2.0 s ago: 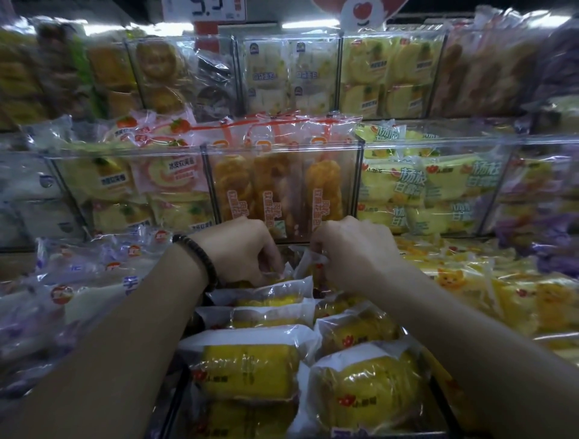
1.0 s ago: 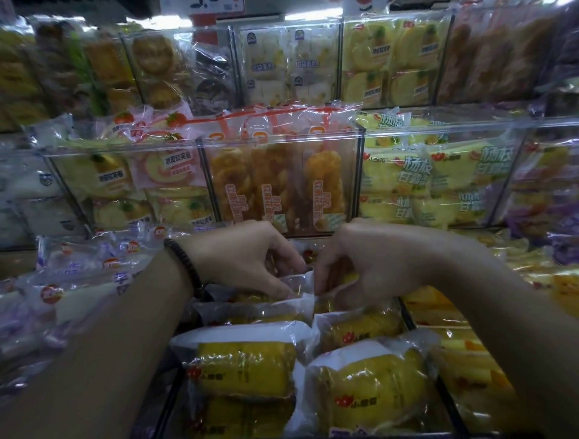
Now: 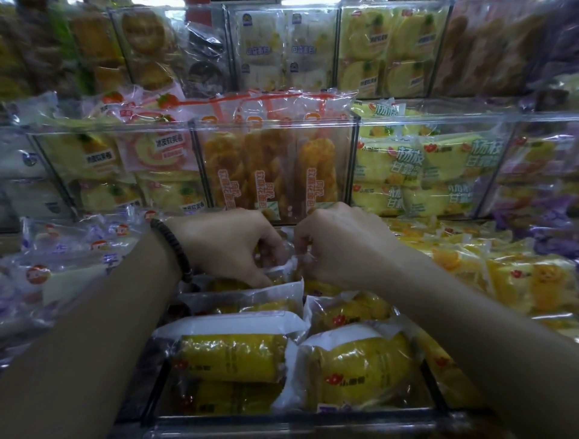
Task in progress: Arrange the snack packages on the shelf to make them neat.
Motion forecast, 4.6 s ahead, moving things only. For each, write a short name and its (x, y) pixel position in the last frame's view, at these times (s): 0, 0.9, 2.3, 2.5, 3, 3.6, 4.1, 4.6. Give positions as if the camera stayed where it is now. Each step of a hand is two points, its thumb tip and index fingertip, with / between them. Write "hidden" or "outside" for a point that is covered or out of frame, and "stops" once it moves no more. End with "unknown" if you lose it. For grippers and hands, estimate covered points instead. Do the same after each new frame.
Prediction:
yellow cake roll in clear and white wrapper: (231, 353) (231, 353) (231, 353) (231, 353) (231, 353) (250, 331) (250, 339) (254, 337)
yellow cake roll in clear and white wrapper: (357, 367) (357, 367) (357, 367) (357, 367) (357, 367) (341, 331) (325, 330) (322, 327)
left hand: (281, 284)/(287, 267) (285, 284)/(289, 272) (283, 294)/(280, 289) (280, 296)/(280, 291) (285, 256)/(285, 260) (261, 352)/(273, 305) (273, 347)/(276, 299) (269, 332)/(277, 292)
right hand: (299, 259)/(295, 247) (332, 292)/(322, 272) (292, 301)/(304, 268) (288, 305)/(313, 291) (321, 272)/(323, 272) (333, 339)/(313, 305) (327, 334)/(310, 300) (321, 349)/(318, 319)

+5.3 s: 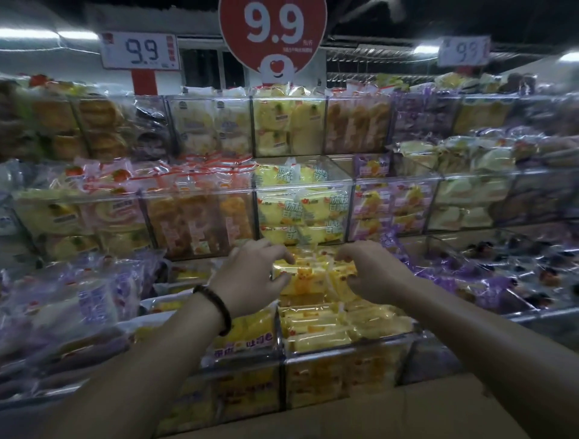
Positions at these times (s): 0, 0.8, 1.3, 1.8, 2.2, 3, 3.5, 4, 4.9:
left hand: (293, 270)/(295, 263) (306, 253)/(311, 249) (301, 256)/(307, 256) (301, 253)/(310, 249) (323, 259)/(320, 257) (311, 263)/(312, 262) (325, 252)/(321, 251) (320, 283)/(320, 263) (347, 260)/(336, 249)
right hand: (352, 277)/(337, 255) (330, 257)/(326, 251) (337, 246)/(328, 246) (332, 254)/(325, 249) (340, 266)/(330, 262) (334, 259)/(324, 246) (341, 254)/(339, 251) (348, 272)/(338, 255) (400, 243)/(398, 241)

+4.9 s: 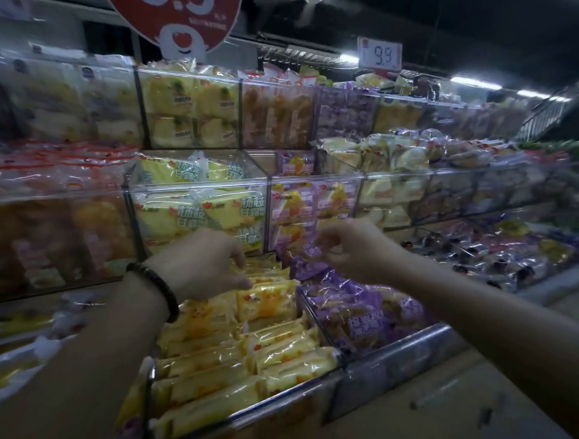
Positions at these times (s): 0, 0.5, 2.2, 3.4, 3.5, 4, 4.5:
purple bun snack package: (303, 258) (319, 257) (273, 296) stops
left hand: (256, 283)/(245, 267) (317, 259)/(306, 244) (328, 264)/(322, 255) (315, 273)/(308, 268) (316, 270)/(310, 264) (328, 281)/(325, 274) (338, 294)/(329, 288)
right hand: (322, 255)/(319, 252) (376, 262)/(369, 261) (362, 263)/(348, 266) (358, 260)/(345, 263) (356, 263)/(339, 264) (369, 270)/(360, 268) (356, 280)/(344, 278)

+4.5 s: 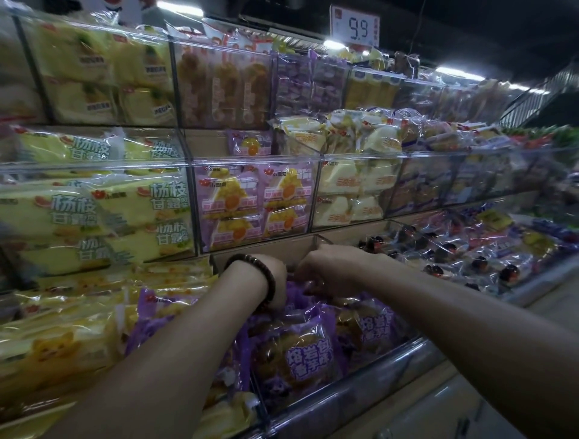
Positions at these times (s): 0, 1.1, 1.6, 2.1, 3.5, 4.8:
left hand: (283, 306)/(271, 298) (279, 301)/(266, 285) (294, 310)/(289, 305) (290, 313)/(280, 305) (299, 324)/(275, 307) (290, 328)/(282, 314)
right hand: (310, 286)/(296, 284) (312, 287)/(307, 288) (335, 301)/(324, 301) (336, 281)/(312, 284) (316, 301)/(303, 287) (345, 301)/(318, 284)

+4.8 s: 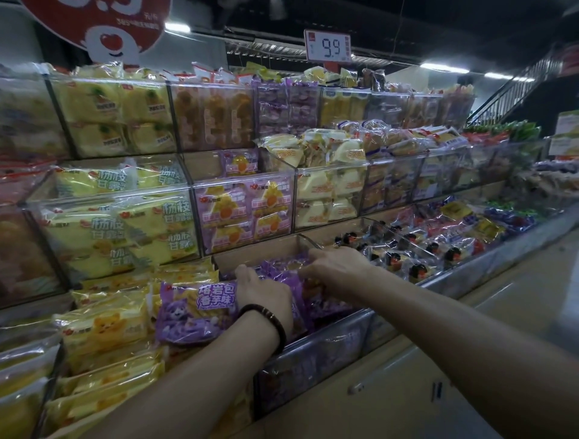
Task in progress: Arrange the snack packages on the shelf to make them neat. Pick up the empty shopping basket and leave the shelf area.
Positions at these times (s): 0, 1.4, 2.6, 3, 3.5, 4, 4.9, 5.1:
purple bun snack package: (201, 312) (204, 318) (291, 313) (290, 316) (279, 319) (279, 343) hidden hidden
left hand: (275, 305)/(269, 296) (212, 324)/(206, 280) (276, 328)/(268, 316) (282, 328)/(274, 320) (269, 339)/(277, 328) (258, 343)/(264, 334) outside outside
right hand: (316, 283)/(296, 272) (313, 271)/(310, 258) (307, 313)/(280, 296) (295, 321)/(284, 309) (299, 326)/(287, 325) (314, 335)/(309, 320) outside outside

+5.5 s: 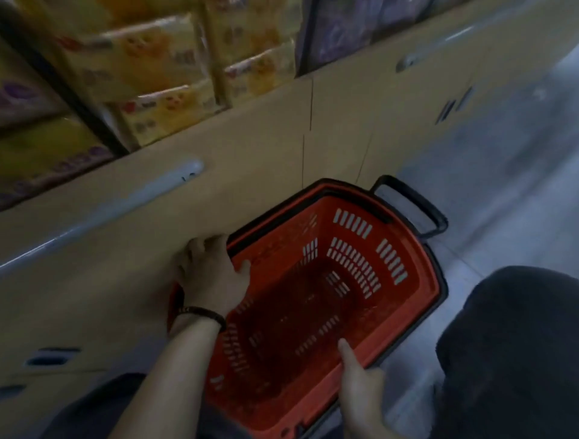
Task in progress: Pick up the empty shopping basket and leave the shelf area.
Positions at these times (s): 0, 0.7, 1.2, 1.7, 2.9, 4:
red shopping basket: (303, 312) (320, 298) (394, 274) (494, 227) outside outside
left hand: (249, 259)/(225, 235) (260, 273)/(228, 241) (339, 223)/(331, 199) (460, 177)/(442, 156) outside outside
right hand: (333, 336)/(332, 368) (349, 347)/(351, 385) (448, 337)/(433, 361) outside/(570, 293) outside outside

